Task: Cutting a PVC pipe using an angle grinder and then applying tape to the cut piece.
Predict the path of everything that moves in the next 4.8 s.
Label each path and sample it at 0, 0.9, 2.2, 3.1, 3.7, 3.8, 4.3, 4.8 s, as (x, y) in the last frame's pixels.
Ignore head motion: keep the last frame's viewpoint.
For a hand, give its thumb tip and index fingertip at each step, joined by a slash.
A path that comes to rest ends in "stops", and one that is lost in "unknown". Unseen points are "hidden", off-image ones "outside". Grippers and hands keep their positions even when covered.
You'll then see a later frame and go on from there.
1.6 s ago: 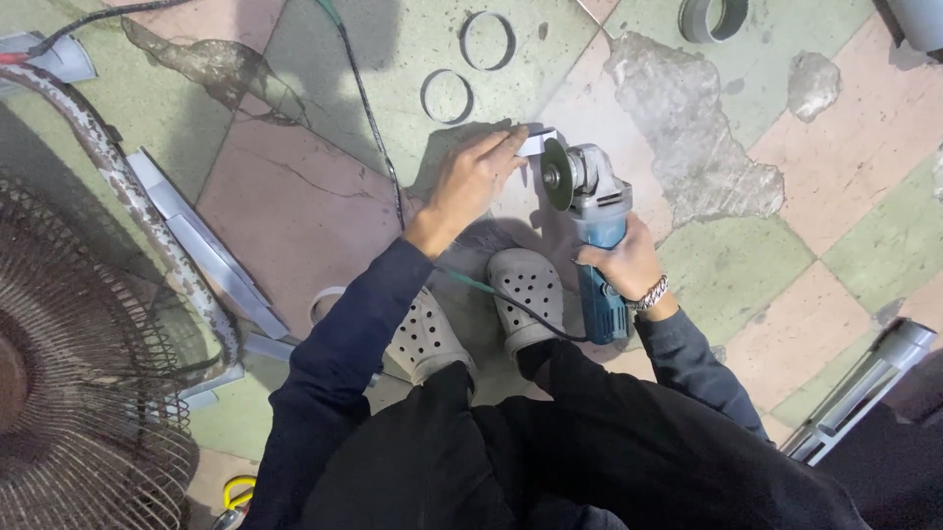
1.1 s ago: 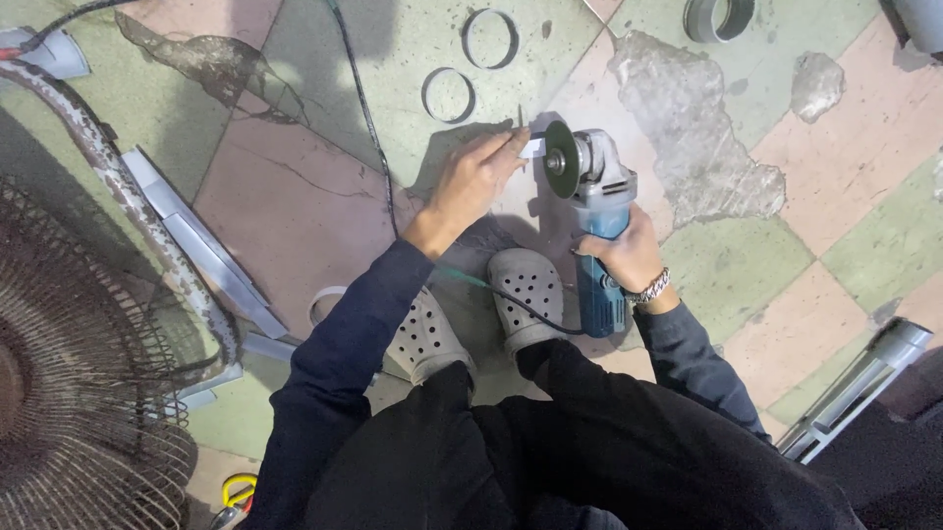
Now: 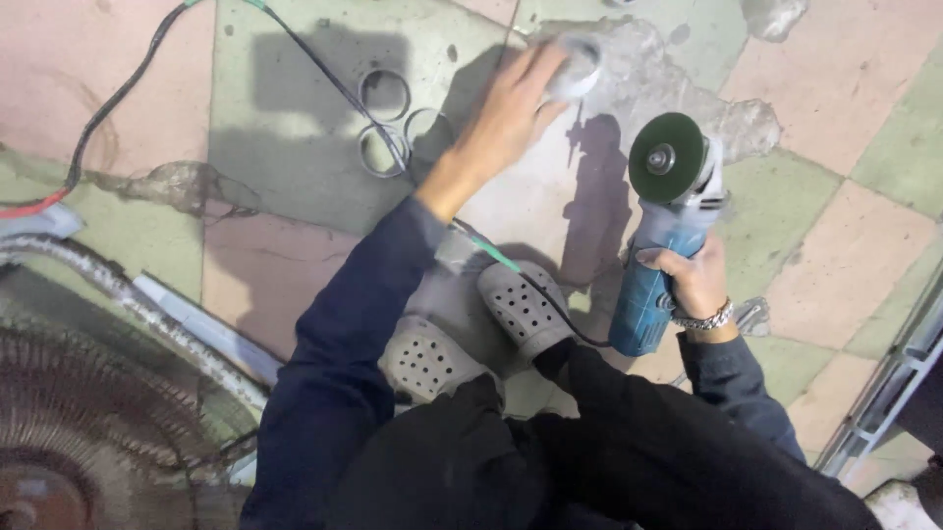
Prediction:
blue angle grinder with green disc: (666, 236) (588, 203) (656, 225) (614, 204) (611, 210) (612, 211) (605, 203) (597, 193)
grey PVC ring: (572, 66) (486, 139) (450, 102) stops
grey PVC ring: outside outside outside (504, 130) (501, 137) (507, 142) (504, 125) (506, 123)
left hand: (566, 92)/(579, 52) (481, 161)/(475, 138) (592, 19)/outside (499, 152)/(492, 133) (490, 161)/(496, 137) (493, 161)/(497, 135) (491, 145)/(489, 120) (493, 141)/(490, 114)
right hand: (653, 261)/(656, 227) (559, 240)/(580, 205) (645, 246)/(643, 232) (582, 241)/(601, 211) (577, 245)/(593, 214) (574, 245)/(591, 214) (575, 237)/(593, 205) (565, 226)/(587, 195)

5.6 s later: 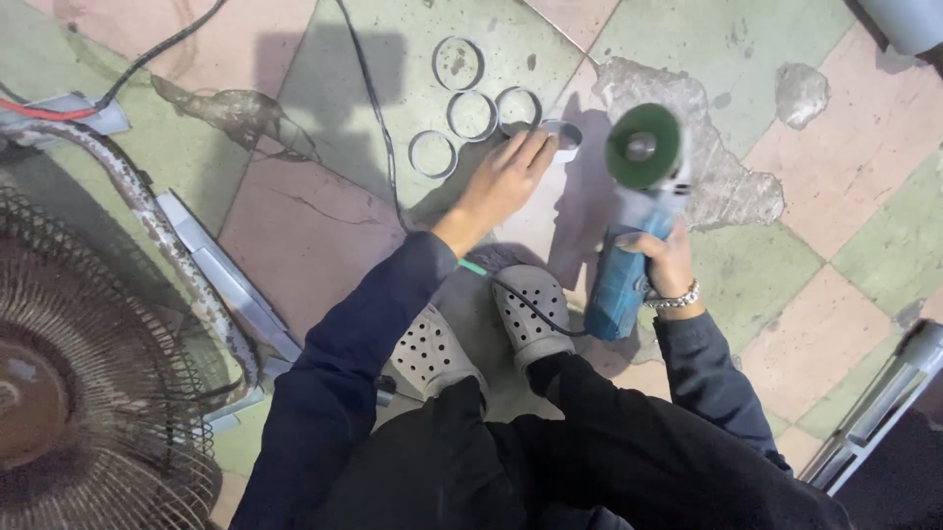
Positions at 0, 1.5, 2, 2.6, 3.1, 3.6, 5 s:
blue angle grinder with green disc: (637, 221) (290, 120) stops
grey PVC ring: (560, 140) (524, 171) stops
grey PVC ring: (432, 153) (451, 198) (551, 255) (705, 367) (667, 348) (641, 333) (617, 339)
white tape strip: hidden (428, 232) (576, 301) (819, 413) (753, 376) (695, 337) (658, 286)
left hand: (549, 155)/(555, 139) (388, 245)/(336, 219) (566, 306)/(580, 306) (819, 400)/(813, 401) (745, 362)/(743, 358) (676, 329)/(682, 325) (670, 290)/(661, 292)
right hand: (619, 245)/(633, 227) (420, 258)/(438, 251) (562, 322)/(563, 307) (809, 414)/(790, 414) (746, 385)/(735, 386) (691, 346)/(675, 350) (665, 371)/(657, 367)

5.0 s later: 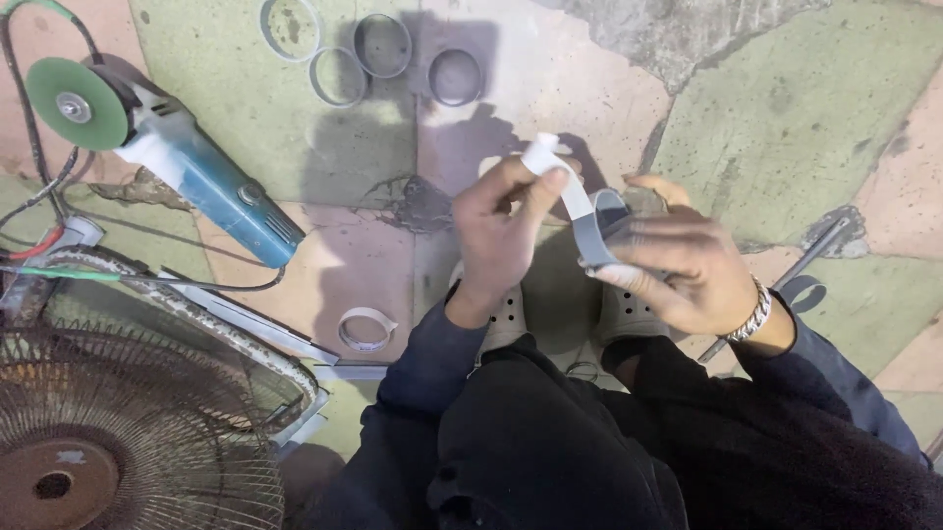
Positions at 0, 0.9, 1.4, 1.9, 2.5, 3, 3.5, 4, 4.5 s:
grey PVC ring: (601, 233) (603, 249) (632, 206) (568, 218) (451, 340) (427, 392) (432, 332) (417, 332) (466, 243)
crumpled white tape wad: hidden hidden hidden hidden (444, 421) (444, 421) (429, 424) (323, 411) (261, 377)
white tape strip: (557, 169) (443, 129) (453, 126) (548, 226) (443, 353) (382, 415) hidden hidden hidden
left hand: (569, 169)/(562, 176) (435, 134)/(440, 135) (463, 151)/(452, 143) (566, 263)/(546, 223) (450, 372)/(416, 364) (388, 437)/(375, 426) (421, 441)/(413, 443) (327, 419)/(313, 438) (278, 378)/(253, 366)
right hand: (608, 274)/(593, 273) (600, 287)/(610, 291) (625, 242)/(613, 224) (560, 242)/(564, 235) (463, 350)/(462, 337) (434, 386)/(434, 384) (456, 333)/(450, 323) (435, 327)/(422, 314) (485, 256)/(471, 237)

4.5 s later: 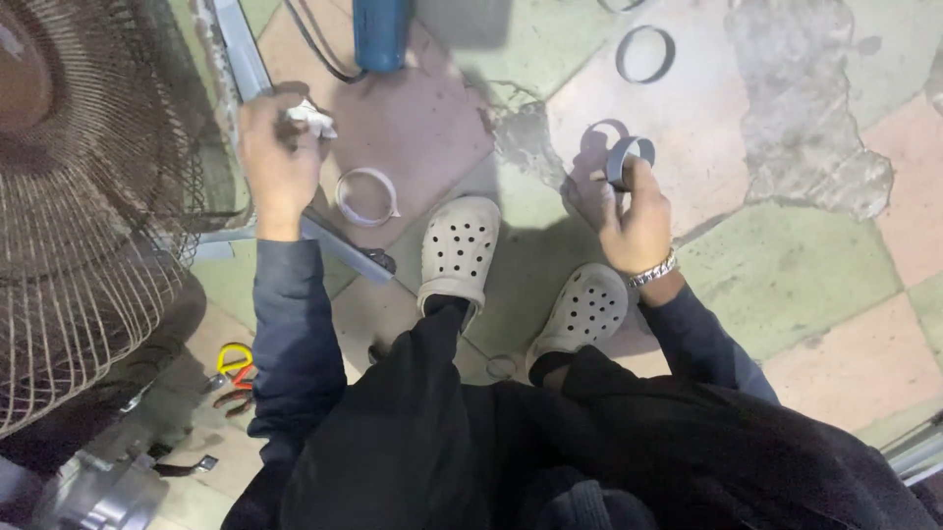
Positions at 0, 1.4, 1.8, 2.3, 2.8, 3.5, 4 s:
grey PVC ring: (645, 54) (605, 246) (600, 244) (600, 248) (612, 245) (612, 262) (602, 241)
grey PVC ring: (629, 162) (574, 182) stops
crumpled white tape wad: (308, 119) (406, 104) stops
white tape strip: hidden (678, 244) (669, 241) (669, 246) (685, 243) (683, 261) (631, 208)
left hand: (305, 139)/(300, 103) (669, 245)/(675, 235) (650, 246)/(657, 248) (639, 248)/(650, 254) (657, 240)/(673, 211) (658, 239)/(670, 233) (610, 196)/(615, 190)
right hand: (608, 190)/(617, 165) (670, 258)/(698, 226) (663, 255)/(688, 224) (661, 256)/(679, 227) (671, 254)/(692, 229) (663, 263)/(681, 244) (658, 269)/(659, 263)

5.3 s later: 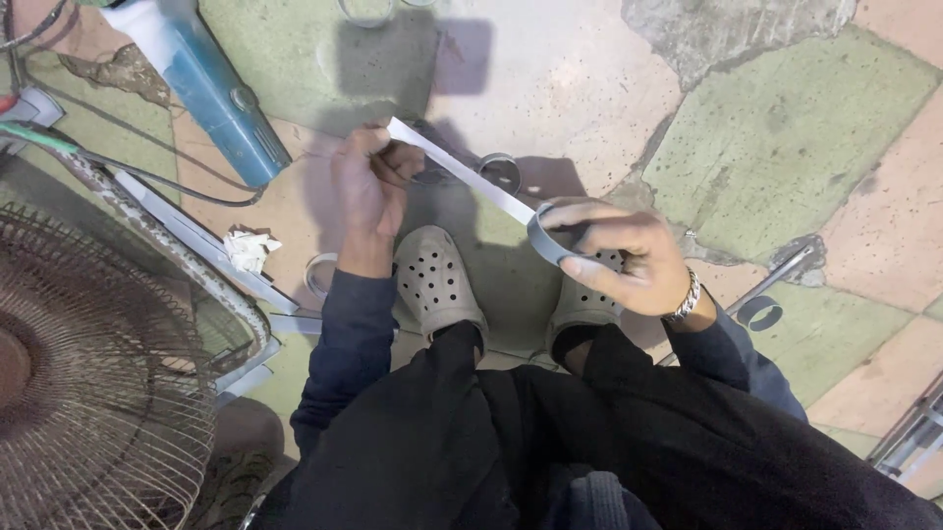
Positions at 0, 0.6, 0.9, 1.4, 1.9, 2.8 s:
grey PVC ring: (563, 233) (572, 223) (560, 220) (516, 227) (476, 252) (505, 220)
crumpled white tape wad: (250, 249) (250, 249) (250, 249) (250, 249) (231, 267) (253, 321)
white tape strip: (460, 171) (520, 197) (531, 214) (465, 207) (227, 258) hidden
left hand: (384, 140)/(389, 136) (450, 208)/(445, 177) (534, 231)/(544, 206) (440, 203)/(438, 205) (249, 277)/(238, 271) (269, 289)/(243, 306)
right hand: (567, 261)/(588, 273) (554, 234)/(574, 259) (550, 238)/(565, 252) (512, 245)/(534, 267) (476, 269)/(508, 285) (506, 220)/(521, 243)

